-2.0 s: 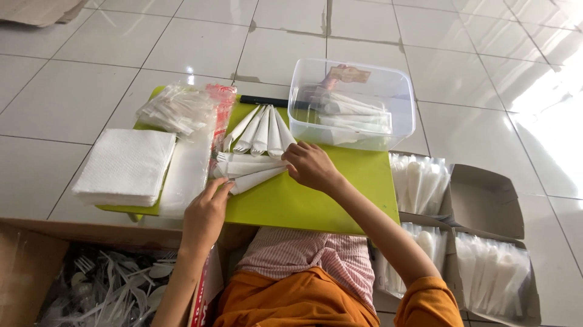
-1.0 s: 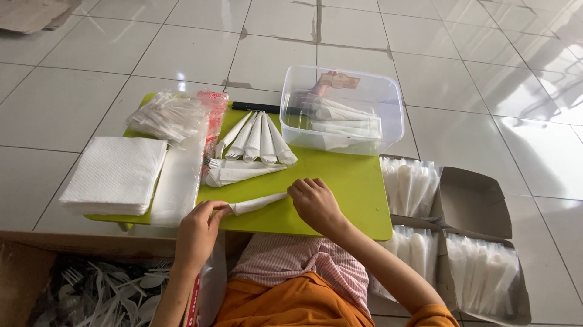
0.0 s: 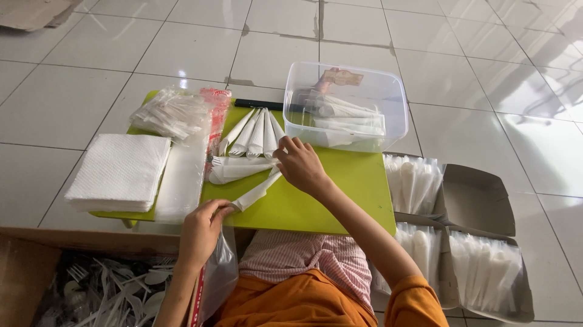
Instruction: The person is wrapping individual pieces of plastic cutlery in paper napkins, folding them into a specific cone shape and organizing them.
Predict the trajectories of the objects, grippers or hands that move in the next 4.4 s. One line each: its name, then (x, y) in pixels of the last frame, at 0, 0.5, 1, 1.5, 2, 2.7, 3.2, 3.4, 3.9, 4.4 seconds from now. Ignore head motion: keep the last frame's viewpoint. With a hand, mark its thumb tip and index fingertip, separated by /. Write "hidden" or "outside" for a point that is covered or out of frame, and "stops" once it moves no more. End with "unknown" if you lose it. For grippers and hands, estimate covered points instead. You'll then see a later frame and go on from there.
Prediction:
napkin-wrapped cutlery cone: (256, 193) (258, 198) (265, 209) (266, 210) (269, 209) (269, 210) (268, 211) (267, 211) (262, 207) (285, 189)
clear plastic sleeve: (220, 272) (221, 270) (206, 277) (206, 283) (206, 284) (211, 282) (219, 272) (221, 271) (228, 260) (274, 261)
left hand: (231, 208)/(232, 204) (231, 211)/(234, 209) (227, 221)/(232, 211) (229, 223)/(235, 212) (230, 222)/(237, 211) (232, 221)/(235, 212) (231, 220)/(233, 210) (232, 219)/(233, 210) (233, 210)/(237, 207) (256, 211)/(264, 197)
right hand: (281, 163)/(274, 153) (286, 172)/(273, 165) (289, 193)/(288, 187) (300, 190)/(294, 185) (301, 196)/(292, 192) (301, 193)/(298, 195) (304, 209)/(300, 201) (302, 213)/(299, 201) (294, 210)/(296, 194) (311, 193)/(313, 186)

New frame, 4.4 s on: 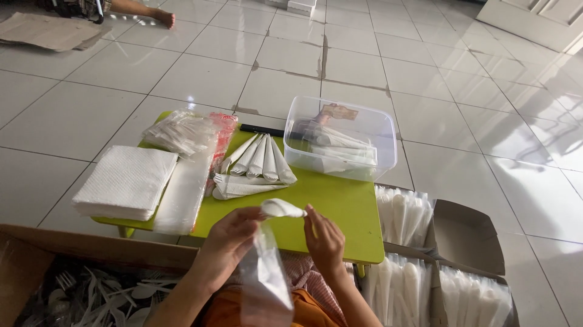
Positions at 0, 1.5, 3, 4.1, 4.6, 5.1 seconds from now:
napkin-wrapped cutlery cone: (282, 209) (344, 190) (333, 197) (303, 212) (288, 220) (274, 250)
clear plastic sleeve: (266, 277) (297, 250) (291, 257) (280, 254) (270, 254) (280, 256)
left hand: (253, 227)/(261, 215) (295, 224)/(296, 211) (302, 223)/(302, 222) (296, 223)/(297, 214) (298, 223)/(297, 214) (292, 211)/(298, 194)
right hand: (306, 216)/(309, 210) (315, 212)/(319, 205) (323, 210)/(325, 207) (323, 208)/(328, 199) (311, 214)/(312, 207) (286, 246)/(298, 199)

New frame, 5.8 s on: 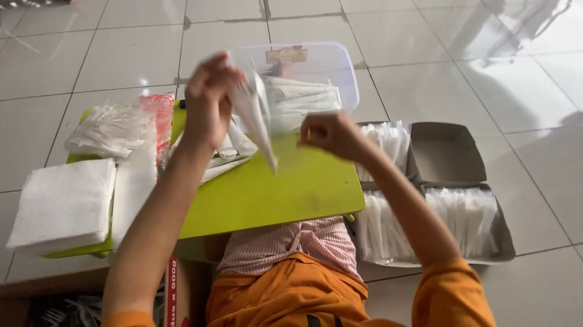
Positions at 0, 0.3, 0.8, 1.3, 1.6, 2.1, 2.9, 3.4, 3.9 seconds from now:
napkin-wrapped cutlery cone: (256, 114) (287, 52) (294, 67) (306, 82) (280, 85) hidden hidden hidden hidden
clear plastic sleeve: (266, 116) (293, 54) (295, 69) (306, 84) (281, 86) hidden hidden hidden hidden
left hand: (235, 76)/(227, 54) (271, 15)/(264, 9) (280, 66)/(281, 45) (272, 89)/(285, 82) (249, 135)/(251, 123) (136, 227)/(130, 220) (144, 224)/(135, 218) (123, 222)/(125, 218) (138, 225)/(135, 224)
right hand: (302, 140)/(308, 138) (291, 80)/(298, 47) (315, 72)/(312, 66) (344, 89)/(344, 95) (292, 70)/(280, 67) (153, 191)/(150, 190) (155, 211)/(152, 203) (154, 205)/(152, 201) (154, 210)/(155, 205)

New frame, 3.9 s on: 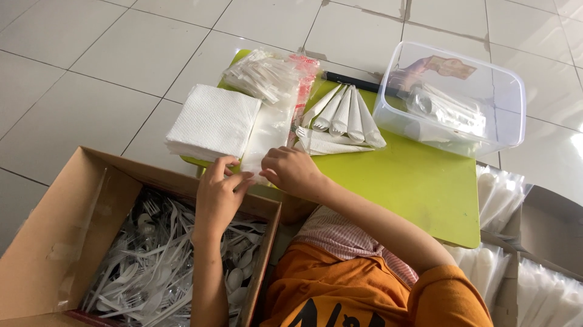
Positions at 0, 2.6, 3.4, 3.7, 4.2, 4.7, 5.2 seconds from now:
napkin-wrapped cutlery cone: (334, 147) (334, 147) (334, 147) (334, 147) (327, 154) (353, 185) (413, 205)
clear plastic sleeve: (267, 143) (342, 188) (384, 223) (377, 229) (387, 243) (388, 249) (385, 243)
left hand: (251, 179)/(249, 178) (265, 222)/(273, 209) (387, 197)/(395, 177) (387, 207)/(397, 185) (395, 227)/(403, 222) (399, 239)/(403, 230) (395, 232)/(394, 217)
right hand: (263, 171)/(264, 167) (349, 172)/(343, 157) (407, 128)/(402, 122) (374, 141)/(369, 134) (349, 158)/(349, 153) (371, 184)/(371, 182) (423, 220)/(426, 210)

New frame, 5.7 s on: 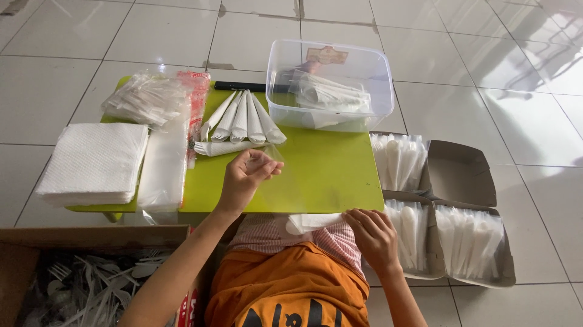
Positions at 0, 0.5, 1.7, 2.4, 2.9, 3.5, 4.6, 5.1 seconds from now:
napkin-wrapped cutlery cone: (315, 222) (398, 164) (323, 134) (329, 157) (334, 160) (301, 170) (271, 192) (274, 199)
clear plastic sleeve: (281, 193) (304, 190) (295, 207) (290, 209) (289, 212) (283, 213) (272, 212) (283, 204)
left hand: (273, 169)/(269, 160) (286, 179)/(281, 173) (289, 174)/(296, 166) (290, 176)/(293, 172) (294, 186)/(296, 177) (294, 183)/(296, 174) (290, 178)/(290, 164) (279, 169)/(280, 151)
right hand: (351, 218)/(345, 216) (344, 183)/(357, 179) (295, 166)/(303, 157) (373, 147)/(369, 139) (378, 152)/(375, 136) (321, 158)/(323, 139) (304, 160)/(293, 152) (284, 176)/(287, 143)

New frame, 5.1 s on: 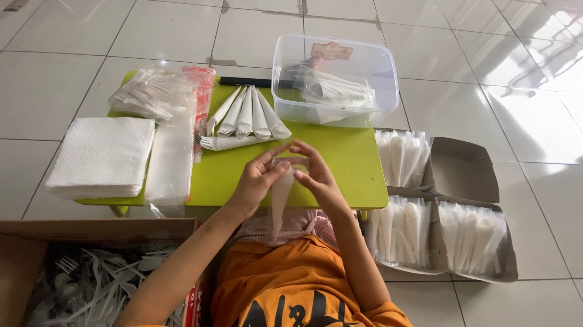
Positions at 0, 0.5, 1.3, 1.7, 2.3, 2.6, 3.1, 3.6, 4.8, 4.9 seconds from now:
napkin-wrapped cutlery cone: (281, 195) (298, 181) (336, 109) (334, 82) (327, 95) (324, 94) hidden hidden hidden hidden
clear plastic sleeve: (289, 200) (304, 182) (340, 105) (336, 81) (327, 95) (324, 94) hidden hidden hidden hidden
white paper napkin: hidden hidden (100, 153) (100, 153) (100, 153) (100, 153) (100, 153) (90, 150) (248, 151) (269, 157)
left hand: (285, 166)/(285, 148) (279, 150)/(282, 147) (310, 85)/(303, 77) (307, 71)/(304, 66) (297, 95)/(307, 86) (208, 129)/(215, 113) (135, 173)/(112, 159) (115, 163)/(111, 159) (213, 150)/(209, 132) (237, 143)/(234, 124)
right hand: (291, 172)/(293, 140) (308, 178)/(308, 173) (384, 117)/(384, 114) (383, 67)/(393, 52) (351, 109)/(358, 104) (342, 76)/(343, 65) (150, 135)/(137, 124) (142, 159)/(123, 147) (274, 135)/(276, 137) (298, 144)/(299, 145)

